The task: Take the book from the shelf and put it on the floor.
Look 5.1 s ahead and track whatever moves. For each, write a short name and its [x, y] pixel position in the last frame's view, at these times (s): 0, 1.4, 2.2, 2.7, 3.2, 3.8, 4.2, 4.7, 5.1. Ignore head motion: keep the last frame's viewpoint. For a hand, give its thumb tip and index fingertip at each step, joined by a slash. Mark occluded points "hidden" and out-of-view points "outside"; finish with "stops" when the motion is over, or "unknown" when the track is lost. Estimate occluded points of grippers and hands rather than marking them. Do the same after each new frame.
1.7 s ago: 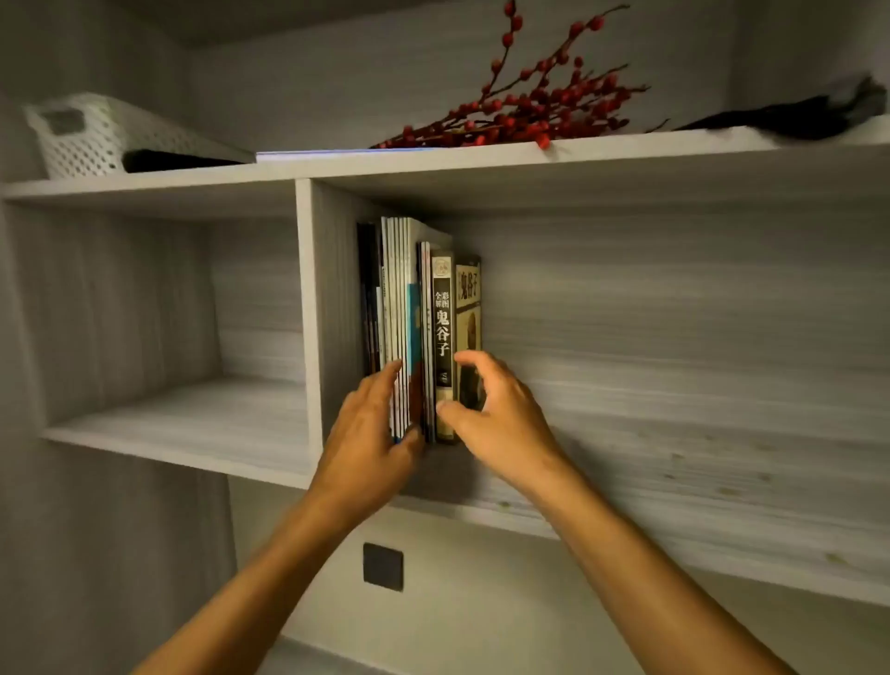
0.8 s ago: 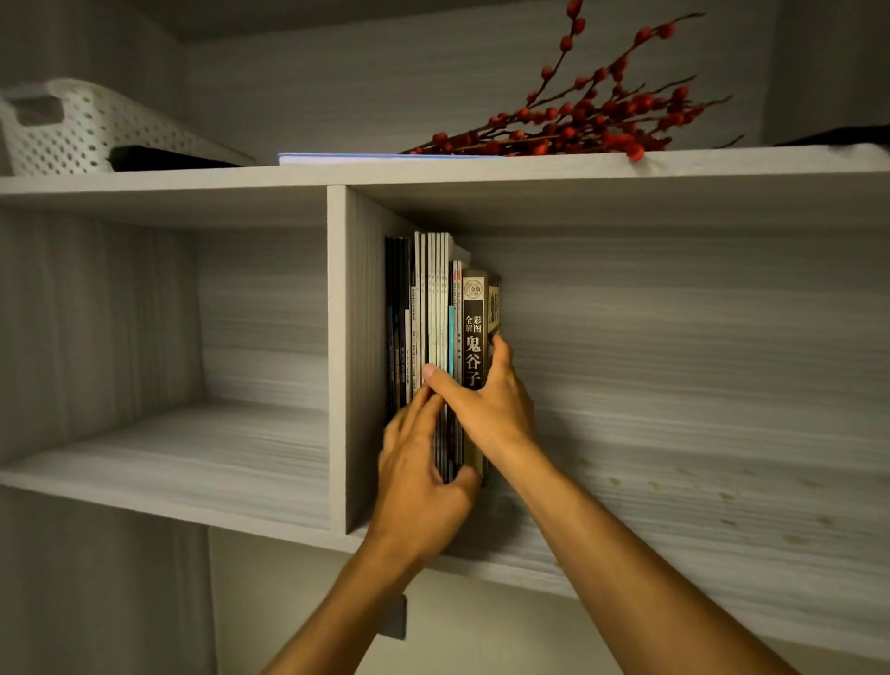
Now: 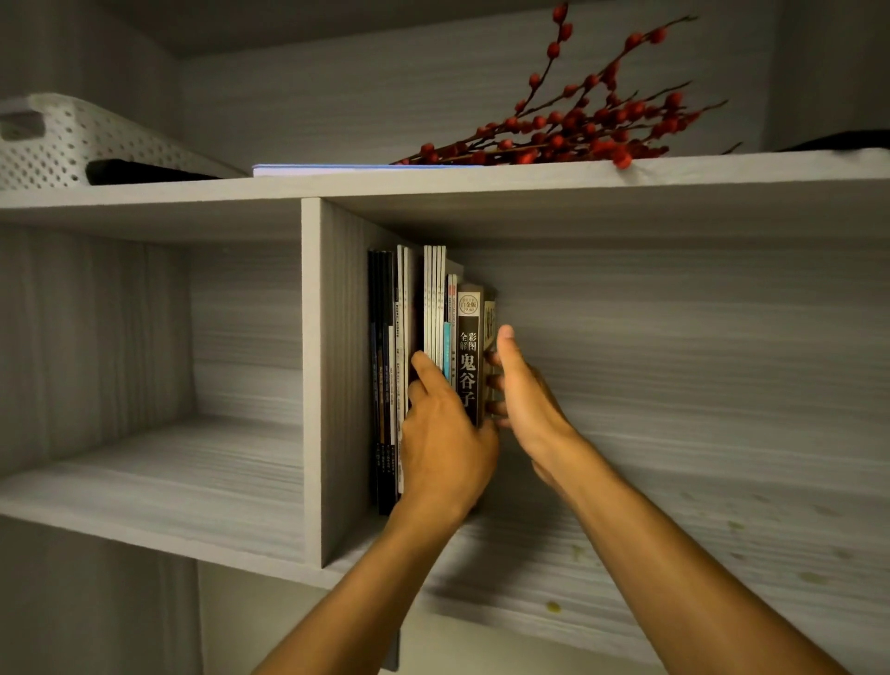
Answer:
stack of books with yellow hardcover: [459, 373] [408, 411] outside hidden hidden hidden hidden hidden hidden
left hand: [493, 412]/[417, 343] [430, 545]/[245, 388] unknown
right hand: [505, 324]/[485, 341] [470, 363]/[432, 386] [383, 481]/[334, 475] outside unknown

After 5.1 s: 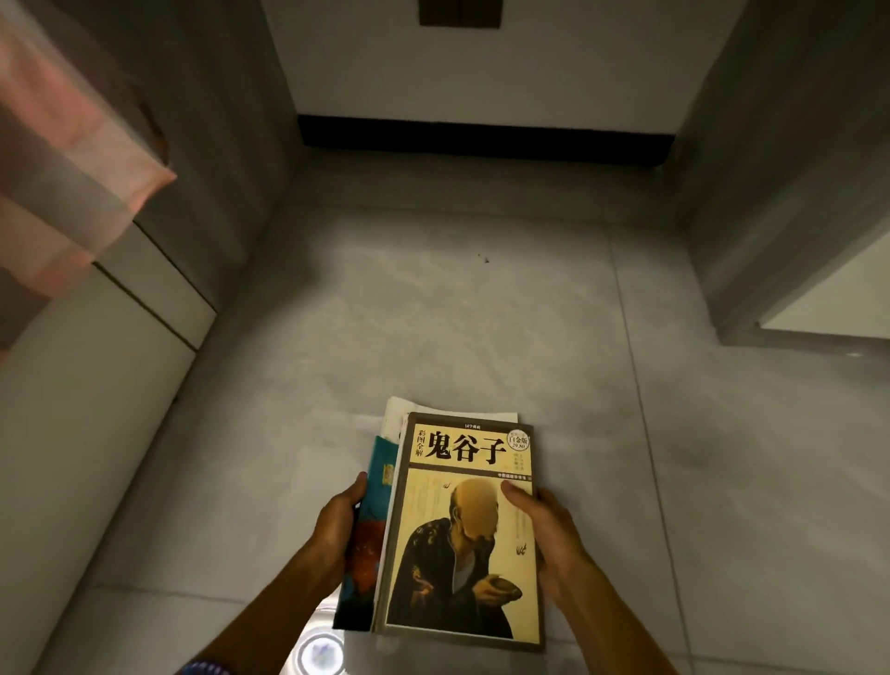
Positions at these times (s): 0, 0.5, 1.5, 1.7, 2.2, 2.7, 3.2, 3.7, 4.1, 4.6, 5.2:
stack of books with yellow hardcover: [452, 526] [465, 538] stops
left hand: [363, 476]/[388, 497] [376, 496]/[390, 505] [452, 46]/outside unknown
right hand: [502, 486]/[504, 482] [507, 513]/[514, 502] outside unknown

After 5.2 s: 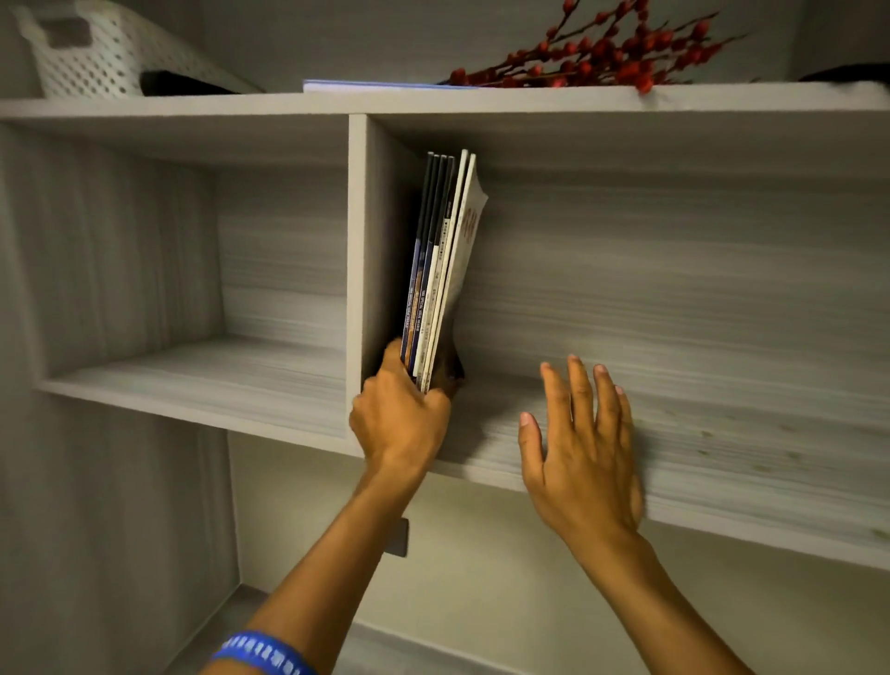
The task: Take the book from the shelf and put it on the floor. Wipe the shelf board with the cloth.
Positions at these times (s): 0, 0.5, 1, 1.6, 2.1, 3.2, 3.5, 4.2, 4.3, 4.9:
stack of magazines with red title: [442, 278] [404, 292] [388, 473] hidden hidden hidden hidden hidden hidden hidden
left hand: [433, 378]/[398, 335] [391, 440]/[344, 371] outside unknown
right hand: [530, 416]/[556, 367] [469, 369]/[495, 335] [494, 532]/[480, 478] unknown

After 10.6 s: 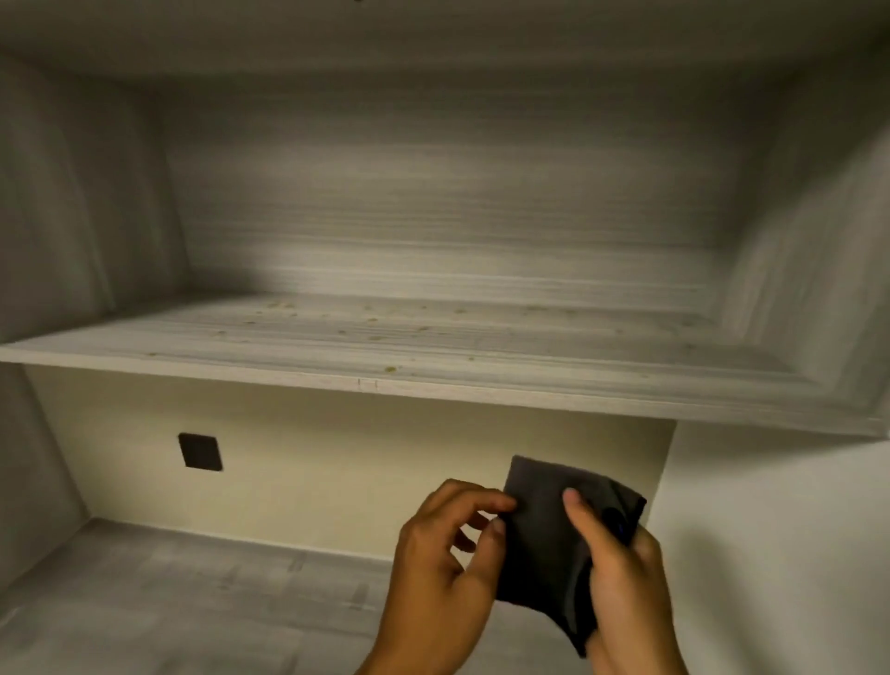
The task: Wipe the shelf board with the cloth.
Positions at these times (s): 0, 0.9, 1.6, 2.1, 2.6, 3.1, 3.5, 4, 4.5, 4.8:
dark folded cloth: [563, 543] [465, 383] [631, 376] [615, 392] [644, 383] [714, 348] [699, 369] [708, 328] [615, 371] [642, 341]
left hand: [500, 517]/[521, 507] [290, 407]/[297, 392] [352, 387]/[367, 357] [492, 327]/[488, 278] [494, 330]/[486, 276] [489, 330]/[487, 276] [490, 330]/[489, 276] [501, 325]/[498, 273] [503, 336]/[496, 280] [496, 328]/[482, 268]
right hand: [561, 486]/[566, 483] [345, 360]/[377, 336] [549, 351]/[563, 332] [562, 364]/[561, 341] [586, 366]/[586, 334] [650, 328]/[658, 311] [642, 349]/[637, 325] [652, 314]/[661, 306] [575, 350]/[558, 323] [595, 327]/[587, 311]

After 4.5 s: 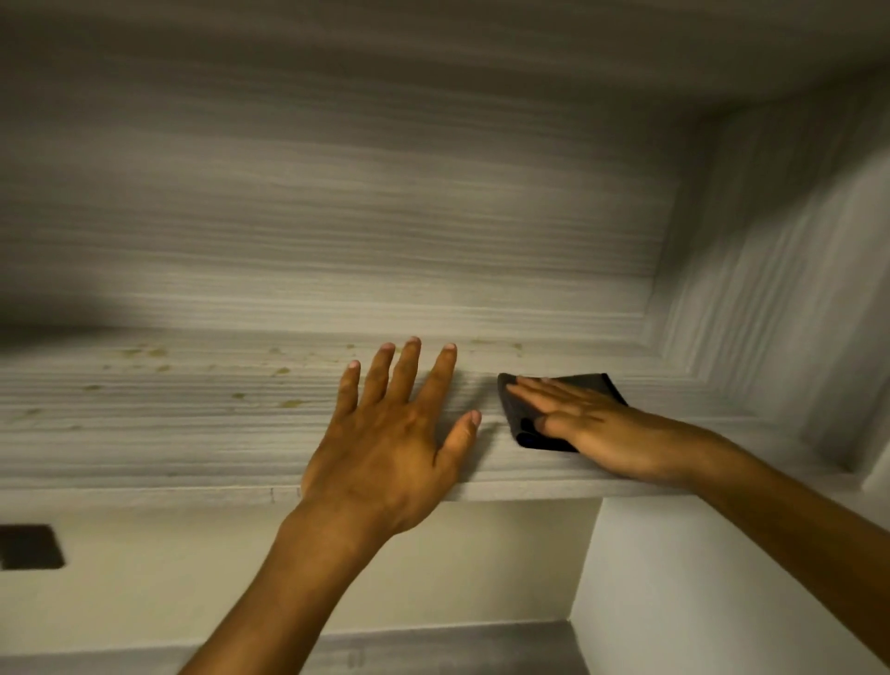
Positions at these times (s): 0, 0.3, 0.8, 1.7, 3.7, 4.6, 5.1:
dark folded cloth: [562, 411] [578, 372] [513, 403] [450, 381] [371, 349] [222, 411] [285, 357]
left hand: [471, 415]/[450, 332] [461, 404]/[433, 319] [232, 380]/[216, 287] [236, 392]/[234, 299] [225, 384]/[224, 298] outside outside
right hand: [540, 409]/[514, 372] [547, 371]/[533, 349] [481, 408]/[462, 369] [415, 384]/[400, 356] [336, 353]/[331, 333] [156, 434]/[154, 388] [246, 371]/[247, 347]

